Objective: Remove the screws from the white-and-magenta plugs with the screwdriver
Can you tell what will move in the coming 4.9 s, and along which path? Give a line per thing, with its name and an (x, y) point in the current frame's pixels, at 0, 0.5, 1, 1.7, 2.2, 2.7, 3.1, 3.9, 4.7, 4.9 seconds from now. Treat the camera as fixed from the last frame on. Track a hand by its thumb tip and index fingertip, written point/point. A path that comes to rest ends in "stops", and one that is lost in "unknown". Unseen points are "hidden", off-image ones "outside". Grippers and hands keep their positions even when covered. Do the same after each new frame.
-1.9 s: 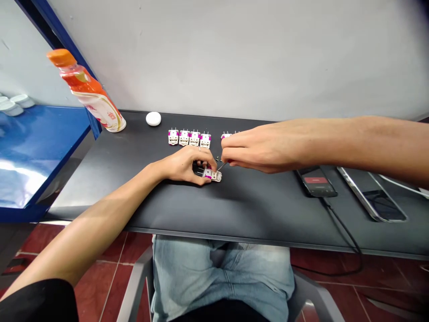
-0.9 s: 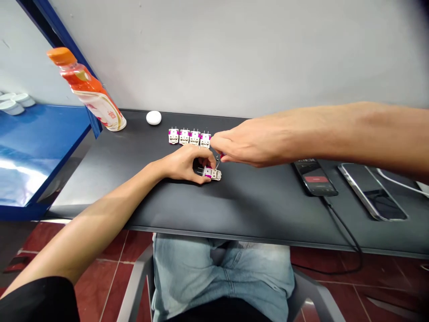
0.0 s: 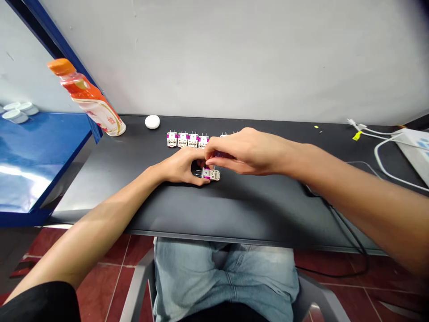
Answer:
purple-handled screwdriver: (214, 157) (224, 155) (223, 151) (221, 149) (225, 151) (224, 153) (223, 151) (222, 151) (223, 151) (226, 154)
left hand: (205, 180)/(209, 172) (208, 181)/(210, 171) (209, 181)/(210, 172) (210, 182)/(210, 171) (209, 183)/(210, 170) (209, 183)/(201, 171) (209, 182)/(198, 170) stops
right hand: (209, 161)/(211, 163) (220, 157)/(209, 139) (218, 152)/(211, 137) (220, 153)/(207, 139) (219, 154)/(210, 140) (217, 158)/(212, 142) (218, 157)/(212, 136) (217, 159)/(213, 137) (218, 158)/(212, 135) (216, 160)/(218, 140)

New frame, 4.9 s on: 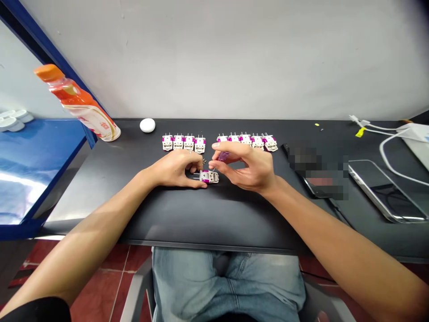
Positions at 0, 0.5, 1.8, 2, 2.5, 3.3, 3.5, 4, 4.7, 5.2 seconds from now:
purple-handled screwdriver: (221, 158) (218, 155) (218, 157) (232, 145) (227, 148) (233, 146) (234, 146) (228, 152) (234, 151) (241, 152)
left hand: (206, 185)/(193, 174) (206, 186)/(194, 174) (205, 185)/(194, 174) (206, 186)/(193, 173) (209, 176)/(198, 169) (210, 170)/(210, 171) (209, 171)/(209, 171) (209, 180)/(205, 174) (216, 182)/(211, 179) (217, 174)/(210, 175)
right hand: (211, 164)/(211, 144) (215, 162)/(205, 137) (209, 163)/(206, 150) (218, 152)/(223, 135) (217, 151)/(219, 140) (218, 154)/(230, 134) (219, 153)/(230, 133) (216, 158)/(217, 146) (220, 159)/(226, 142) (221, 161)/(239, 137)

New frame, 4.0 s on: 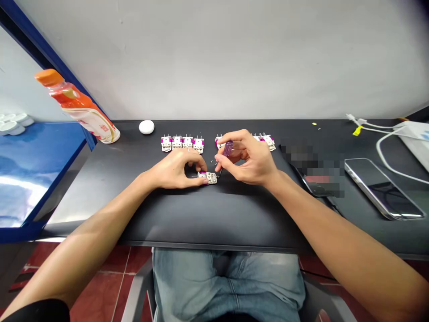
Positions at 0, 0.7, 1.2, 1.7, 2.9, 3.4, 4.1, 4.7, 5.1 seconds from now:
purple-handled screwdriver: (226, 153) (232, 152) (238, 153) (223, 165) (217, 165) stops
left hand: (208, 180)/(204, 175) (215, 182)/(210, 180) (216, 175)/(209, 176) (215, 183)/(206, 185) (205, 184)/(207, 182) stops
right hand: (215, 158)/(215, 147) (218, 160)/(223, 143) (219, 162)/(235, 138) (208, 173)/(210, 152) (211, 169)/(204, 150) (209, 169)/(203, 155) (211, 171)/(203, 153) (213, 169)/(201, 149) (212, 167)/(202, 153)

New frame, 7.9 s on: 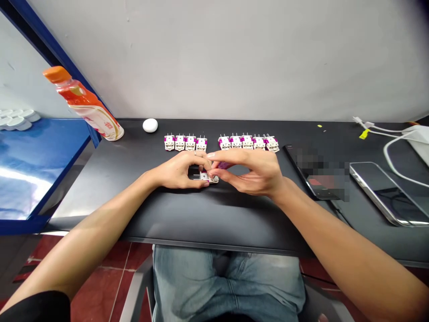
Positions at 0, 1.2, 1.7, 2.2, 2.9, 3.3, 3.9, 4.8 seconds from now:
purple-handled screwdriver: (222, 166) (221, 165) (222, 167) (221, 166) (222, 168) (220, 168) (255, 130) (223, 145)
white-and-magenta plug: (209, 178) (210, 178) (210, 178) (209, 178) (210, 179) (211, 179) (210, 177) (209, 148)
left hand: (209, 184)/(207, 181) (210, 185)/(208, 182) (209, 184)/(209, 181) (210, 184)/(210, 181) (209, 184)/(210, 180) (209, 184)/(209, 180) (207, 184)/(209, 171) (188, 142)/(190, 125)
right hand: (213, 170)/(203, 153) (211, 173)/(202, 152) (213, 173)/(204, 156) (216, 168)/(206, 153) (214, 171)/(209, 166) (216, 172)/(201, 165) (244, 135)/(234, 118) (212, 159)/(212, 146)

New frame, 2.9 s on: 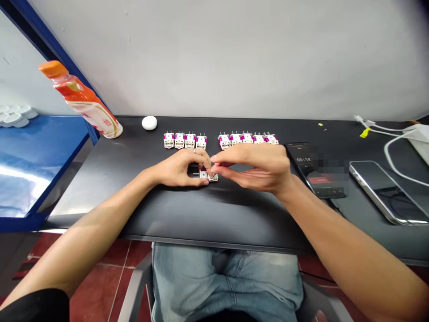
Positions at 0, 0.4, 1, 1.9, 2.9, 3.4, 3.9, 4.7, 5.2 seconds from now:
purple-handled screwdriver: (221, 165) (219, 165) (255, 127) (223, 143) (220, 136) (234, 135) (238, 149) (233, 142) (235, 144)
white-and-magenta plug: (208, 176) (209, 177) (208, 174) (210, 145) (209, 141) stops
white-and-magenta plug: (225, 141) (225, 141) (225, 141) (225, 141) (225, 141) (223, 142) (227, 156) (213, 190) (210, 185)
left hand: (208, 182)/(209, 178) (208, 182)/(208, 177) (206, 182)/(208, 169) (187, 139)/(189, 122) (195, 152)/(203, 149) (194, 151)/(202, 147) (192, 149)/(201, 142) (207, 196)/(208, 184) (209, 169)/(202, 166)
right hand: (213, 169)/(208, 163) (214, 170)/(200, 162) (244, 132)/(233, 115) (211, 157)/(211, 143) (211, 150)/(217, 142) (230, 148)/(226, 138) (230, 164)/(230, 152) (231, 144)/(231, 137) (231, 148)/(230, 141)

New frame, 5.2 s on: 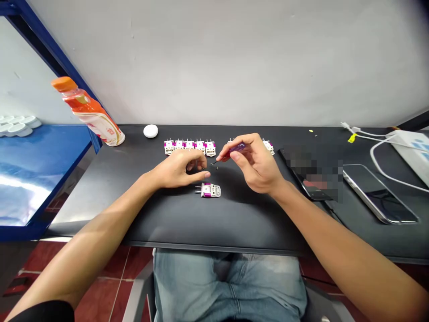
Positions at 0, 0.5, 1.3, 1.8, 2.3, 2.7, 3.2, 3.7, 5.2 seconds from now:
purple-handled screwdriver: (233, 151) (240, 152) (236, 156) (239, 155) (229, 163) (224, 166) (223, 170) stops
left hand: (209, 175)/(203, 172) (211, 170)/(210, 170) (214, 173)/(211, 175) (215, 173)/(213, 177) (219, 183)/(213, 188) (216, 186)/(212, 191) (210, 201)/(208, 187) (209, 195)/(208, 187) (210, 196)/(203, 186)
right hand: (230, 154)/(228, 148) (238, 156)/(238, 150) (233, 164)/(230, 147) (233, 164)/(232, 145) (222, 172)/(228, 144) (220, 176)/(221, 148) (218, 176)/(215, 156) stops

